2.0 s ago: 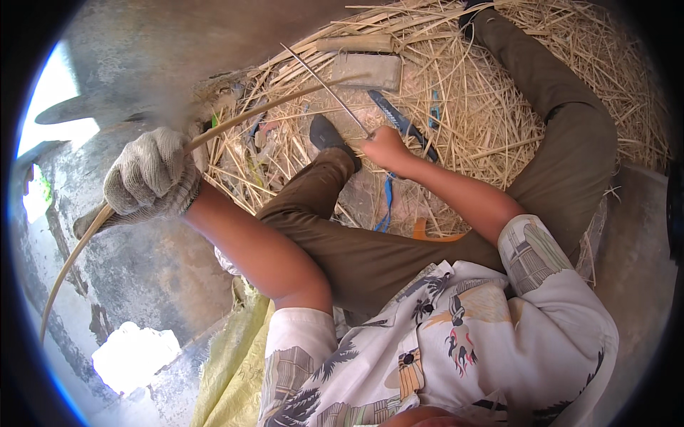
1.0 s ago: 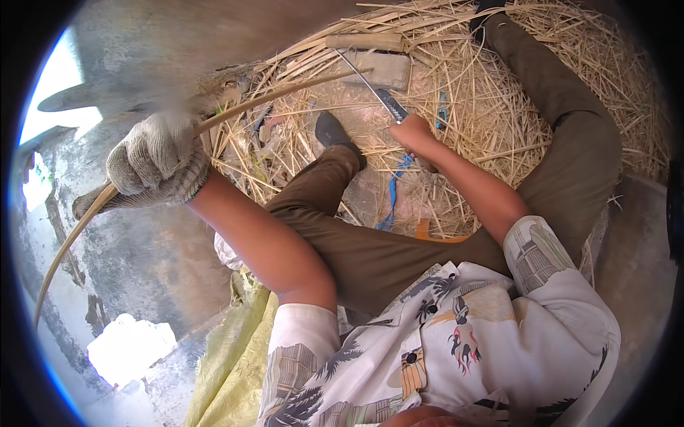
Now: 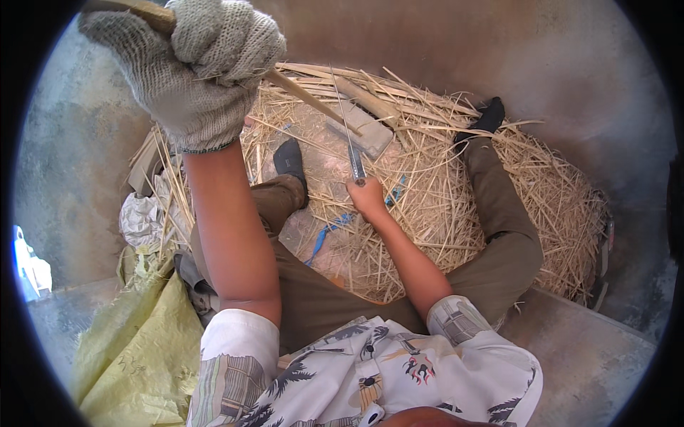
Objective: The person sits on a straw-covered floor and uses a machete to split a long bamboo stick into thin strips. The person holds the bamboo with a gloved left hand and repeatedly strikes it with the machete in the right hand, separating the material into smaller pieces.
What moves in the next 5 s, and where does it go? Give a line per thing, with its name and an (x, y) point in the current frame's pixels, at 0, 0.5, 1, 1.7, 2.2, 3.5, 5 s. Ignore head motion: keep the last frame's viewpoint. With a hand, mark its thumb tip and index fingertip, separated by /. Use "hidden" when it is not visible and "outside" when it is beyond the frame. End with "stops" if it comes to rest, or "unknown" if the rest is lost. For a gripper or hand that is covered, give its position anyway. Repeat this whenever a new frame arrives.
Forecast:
long bamboo stick: (278, 79) (244, 93) (245, 91) (249, 90) (252, 86) (97, 244) (251, 166)
machete with curved wooden handle: (349, 144) (362, 141) (367, 170) (374, 142) (365, 160) (477, 224) (371, 184)
left hand: (79, 64)/(174, 61) (82, 41)/(157, 70) (78, 44)/(155, 70) (83, 43)/(155, 75) (83, 35)/(158, 68) unknown
right hand: (352, 185)/(355, 193) (349, 181)/(358, 189) (357, 196)/(361, 202) (359, 185)/(364, 191) (359, 194)/(366, 198) (448, 275)/(461, 291) (368, 216)/(371, 225)

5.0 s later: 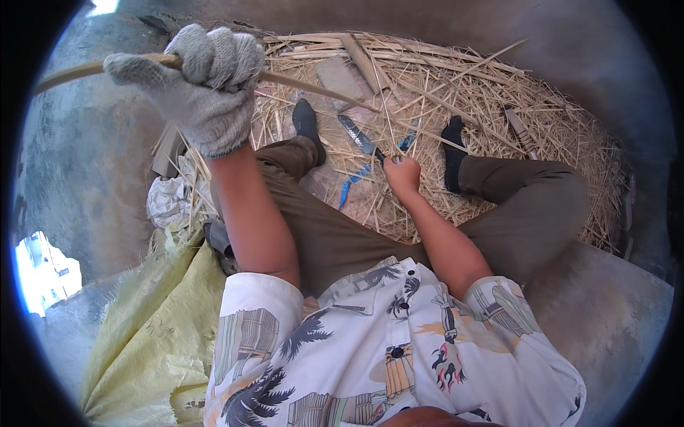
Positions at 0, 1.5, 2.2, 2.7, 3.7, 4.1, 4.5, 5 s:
long bamboo stick: (271, 78) (289, 69) (281, 70) (283, 66) (229, 81) (236, 85) (226, 84) (241, 73)
machete with curved wooden handle: (389, 128) (382, 137) (379, 131) (384, 147) (365, 122) (366, 116) (356, 107) (371, 114)
left hand: (103, 95)/(188, 85) (136, 81)/(214, 75) (141, 74)/(217, 68) (141, 69)/(218, 69) (90, 136)/(155, 111) (97, 120)/(168, 101) (87, 131)/(151, 119) (101, 112)/(171, 97)
right hand: (389, 159)/(393, 169) (383, 173)/(387, 180) (378, 168)/(381, 177) (377, 176)/(375, 187) (368, 152)/(374, 157) (365, 149)/(368, 155) (363, 139)/(368, 145) (375, 141)/(382, 144)

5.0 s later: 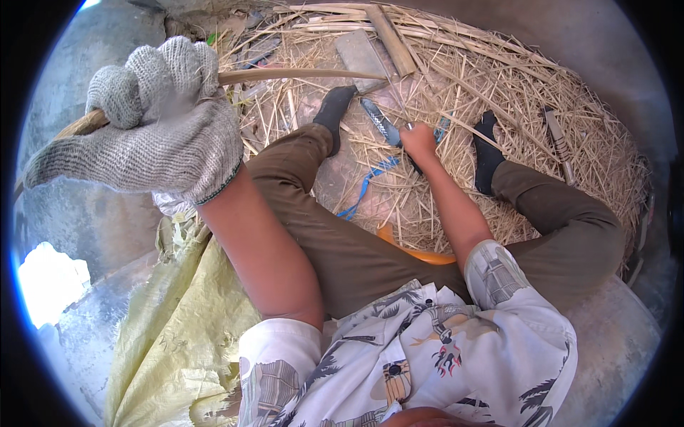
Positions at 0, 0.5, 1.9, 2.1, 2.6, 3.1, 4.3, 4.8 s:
long bamboo stick: (232, 77) (232, 67) (159, 125) (147, 134) (122, 184) (135, 151) (157, 156) (159, 162)
machete with curved wooden handle: (399, 98) (406, 98) (423, 91) (424, 73) (468, 60) (435, 70) (400, 42) (400, 42)
grey brick: (361, 61) (361, 61) (361, 61) (361, 61) (361, 61) (361, 61) (368, 61) (395, 89)
left hand: (51, 181)/(130, 136) (51, 180)/(125, 130) (48, 295)/(77, 247) (53, 305)/(78, 264) (73, 350)/(91, 329) (76, 333)/(88, 265) (59, 270)/(89, 249) (61, 259)/(91, 247)
right hand: (402, 130)/(409, 132) (403, 132)/(410, 137) (413, 118)/(416, 127) (409, 105)/(407, 113) (452, 80)/(452, 89) (446, 95)/(455, 100) (379, 91)/(395, 57) (418, 102)/(413, 73)

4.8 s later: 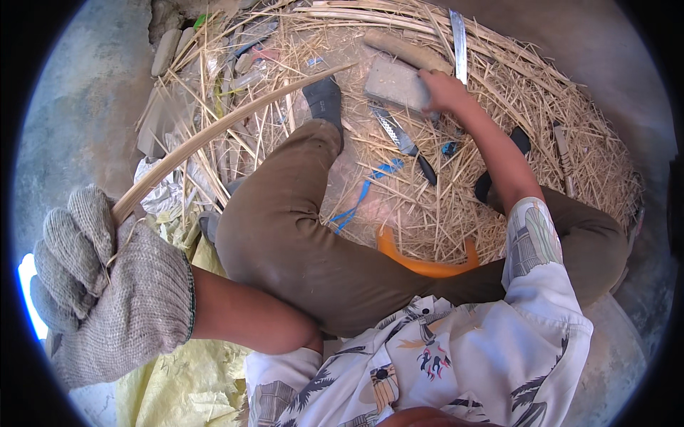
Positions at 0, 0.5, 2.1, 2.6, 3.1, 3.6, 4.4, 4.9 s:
long bamboo stick: (139, 192) (142, 189) (151, 177) (147, 183) (149, 179) (149, 171) (337, 217) (508, 76)
machete with curved wooden handle: (461, 64) (461, 64) (461, 64) (461, 64) (461, 64) (466, 73) (483, 215) (474, 154)
short wooden log: (407, 52) (391, 53) (399, 52) (395, 55) (397, 53) (409, 58) stops
right hand: (426, 102)/(423, 70) (423, 70)/(417, 50) (417, 62)/(420, 51) (417, 71)/(414, 47) (418, 72)/(417, 48) (454, 110)/(467, 104) (421, 172)/(424, 177) (411, 162)/(412, 163)

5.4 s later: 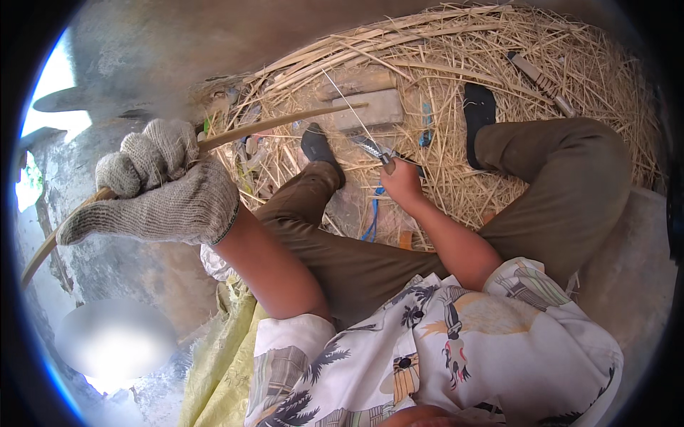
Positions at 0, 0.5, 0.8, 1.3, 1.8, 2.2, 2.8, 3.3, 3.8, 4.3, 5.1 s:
long bamboo stick: (214, 142) (212, 157) (215, 169) (206, 159) (200, 165) (198, 165) (200, 166) (197, 164) stops
machete with curved wooden handle: (361, 125) (356, 124) (333, 124) (338, 121) (330, 132) (354, 129) (329, 126) (335, 122) (325, 127) (327, 127) (347, 126)
left hand: (80, 249)/(137, 204) (92, 267)/(141, 224) (99, 283)/(150, 237) (92, 265)/(140, 221) (95, 256)/(140, 218) (94, 258)/(140, 217) (98, 265)/(144, 225) (97, 260)/(140, 216) (97, 259)/(141, 214) (99, 254)/(136, 212) (98, 248)/(135, 207)
right hand: (383, 169)/(388, 167) (376, 169)/(380, 165) (368, 167)/(375, 163) (370, 166)/(376, 164) (368, 171)/(374, 168) (376, 172)/(382, 168) (367, 172)/(372, 165) (369, 170)/(374, 165) (367, 171)/(372, 164) (368, 169)/(373, 164) (373, 173)/(380, 169)

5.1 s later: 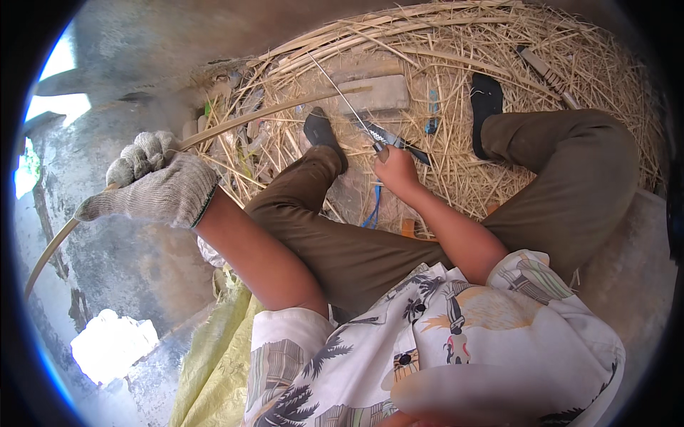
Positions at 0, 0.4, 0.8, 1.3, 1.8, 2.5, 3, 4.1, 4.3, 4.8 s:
long bamboo stick: (195, 140) (197, 141) (199, 138) (202, 137) (186, 157) (169, 203) (173, 184) (187, 142) (192, 136) (197, 131)
machete with curved wooden handle: (353, 110) (353, 110) (355, 98) (334, 114) (348, 110) (379, 114) (376, 94) (369, 99) stops
left hand: (90, 228)/(129, 183) (92, 229)/(132, 185) (95, 225)/(130, 187) (89, 236)/(137, 191) (85, 227)/(146, 178) (67, 238)/(122, 205) (96, 271)/(126, 257) (96, 223)/(142, 174) (97, 213)/(136, 175) (100, 222)/(142, 173)
right hand: (378, 158)/(385, 155) (382, 156)/(389, 153) (381, 146)/(385, 147) (370, 157)/(375, 152) (375, 157)/(381, 158) (394, 156)/(399, 161) (400, 135)/(407, 135) (392, 133)/(399, 131) (396, 133)/(403, 131) (390, 132)/(399, 132)

